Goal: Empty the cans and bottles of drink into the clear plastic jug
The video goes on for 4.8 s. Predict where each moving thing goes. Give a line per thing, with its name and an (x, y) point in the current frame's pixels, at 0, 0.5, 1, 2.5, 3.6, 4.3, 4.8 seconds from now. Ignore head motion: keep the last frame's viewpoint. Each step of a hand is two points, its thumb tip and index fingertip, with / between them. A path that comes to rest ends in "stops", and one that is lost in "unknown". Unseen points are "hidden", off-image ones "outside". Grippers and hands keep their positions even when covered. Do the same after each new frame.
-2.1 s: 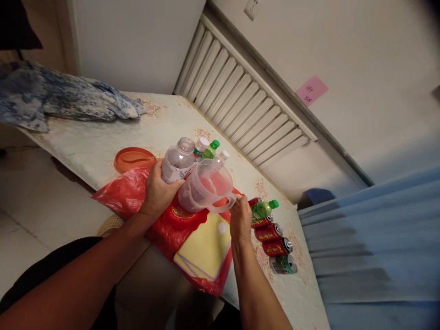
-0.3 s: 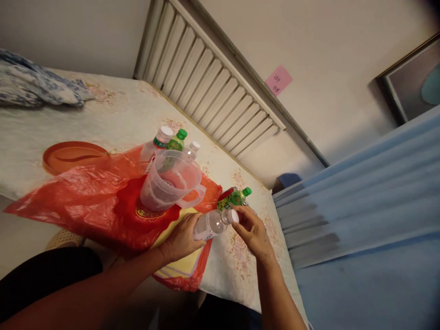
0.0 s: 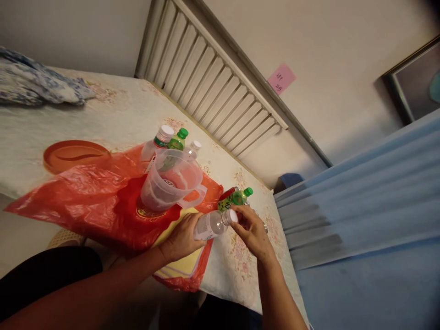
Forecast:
clear bottle with pink-white label: (210, 225) (210, 226) (210, 224) (245, 225) (238, 218) stops
white bottle cap: (233, 216) (231, 218) (232, 216) (264, 220) (253, 211) stops
left hand: (200, 238)/(205, 217) (201, 239)/(206, 218) (201, 237)/(205, 216) (205, 245)/(211, 226) (204, 244)/(209, 229) stops
right hand: (231, 222)/(229, 210) (226, 222)/(229, 216) (229, 221)/(233, 205) (238, 227)/(245, 225) (226, 224)/(235, 223) stops

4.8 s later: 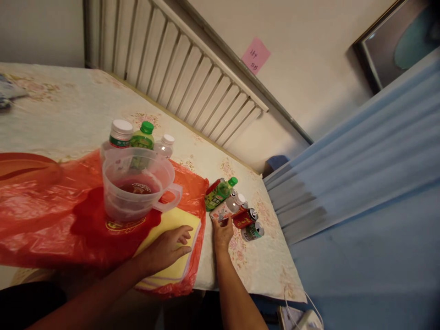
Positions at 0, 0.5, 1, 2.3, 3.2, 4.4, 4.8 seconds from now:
clear bottle with white label: (162, 151) (162, 151) (162, 151) (162, 151) (162, 151) (202, 222) (194, 236)
white bottle cap: (168, 139) (168, 139) (168, 139) (168, 139) (168, 139) (232, 211) (215, 224)
left hand: (189, 246)/(193, 231) (189, 245)/(192, 233) (188, 247)/(192, 235) (187, 242)/(189, 237) (182, 245)/(183, 240) (183, 245)/(183, 211) (182, 258)/(189, 229)
right hand: (216, 218)/(223, 215) (216, 218)/(222, 215) (215, 218)/(222, 217) (217, 219)/(225, 217) (173, 153)/(178, 135) (225, 215)/(220, 207) (207, 230)/(206, 218)

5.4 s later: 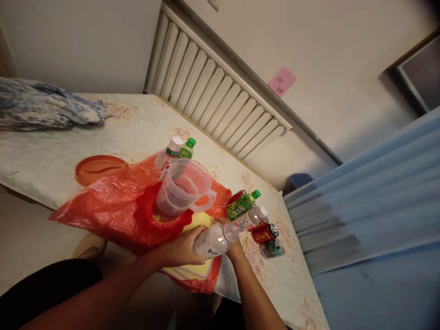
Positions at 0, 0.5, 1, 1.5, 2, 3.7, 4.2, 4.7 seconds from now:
clear plastic jug: (183, 188) (183, 188) (182, 189) (191, 181) (238, 179) (251, 213) stops
clear bottle with white label: (214, 240) (214, 243) (213, 245) (208, 238) (200, 216) (196, 204) stops
left hand: (202, 261)/(210, 235) (200, 265)/(209, 235) (196, 269)/(208, 238) (190, 264)/(205, 230) (186, 238)/(196, 210) (186, 219)/(192, 198) stops
right hand: (217, 230)/(214, 221) (220, 207)/(218, 202) (217, 194)/(205, 207) (226, 180)/(221, 196) (275, 175)/(275, 190) (283, 187)/(289, 206) (280, 185)/(286, 201) (277, 182)/(283, 198)

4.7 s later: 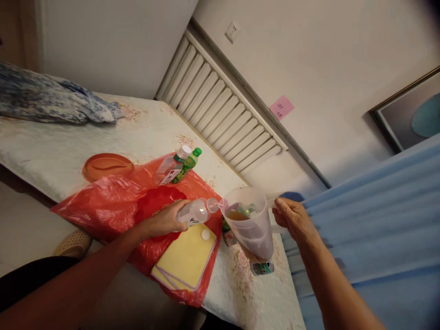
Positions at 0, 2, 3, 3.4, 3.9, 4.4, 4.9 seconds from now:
clear plastic jug: (250, 223) (249, 220) (250, 220) (250, 220) (247, 220) (237, 219) (220, 201)
clear bottle with white label: (195, 212) (195, 213) (195, 214) (195, 214) (194, 214) (191, 204) (174, 179)
left hand: (185, 225)/(193, 205) (186, 226)/(193, 206) (186, 226)/(193, 206) (185, 227)/(193, 207) (186, 227)/(193, 207) (181, 217)/(189, 197) (174, 194)/(171, 176)
right hand: (275, 198)/(279, 213) (269, 193)/(272, 209) (266, 194)/(272, 209) (265, 194)/(271, 209) (266, 195)/(271, 210) (270, 199)/(273, 218) (257, 192)/(255, 209)

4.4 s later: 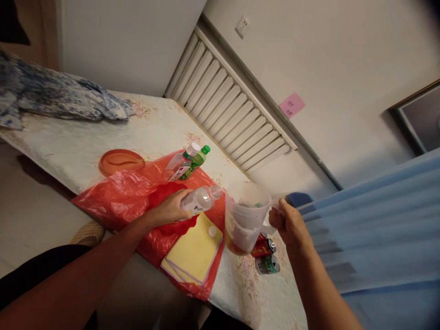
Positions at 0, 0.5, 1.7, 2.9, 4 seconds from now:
clear plastic jug: (245, 217) (229, 199) (195, 192) stops
clear bottle with white label: (199, 201) (184, 175) hidden (229, 283) (227, 283)
white bottle cap: (212, 231) hidden (212, 230) (270, 273) (259, 270)
left hand: (190, 213)/(197, 194) (183, 190)/(180, 172) unknown
right hand: (280, 198)/(283, 218) (267, 191)/(264, 207) (210, 234)/(215, 225) (277, 286)/(273, 266) (267, 287)/(263, 257)

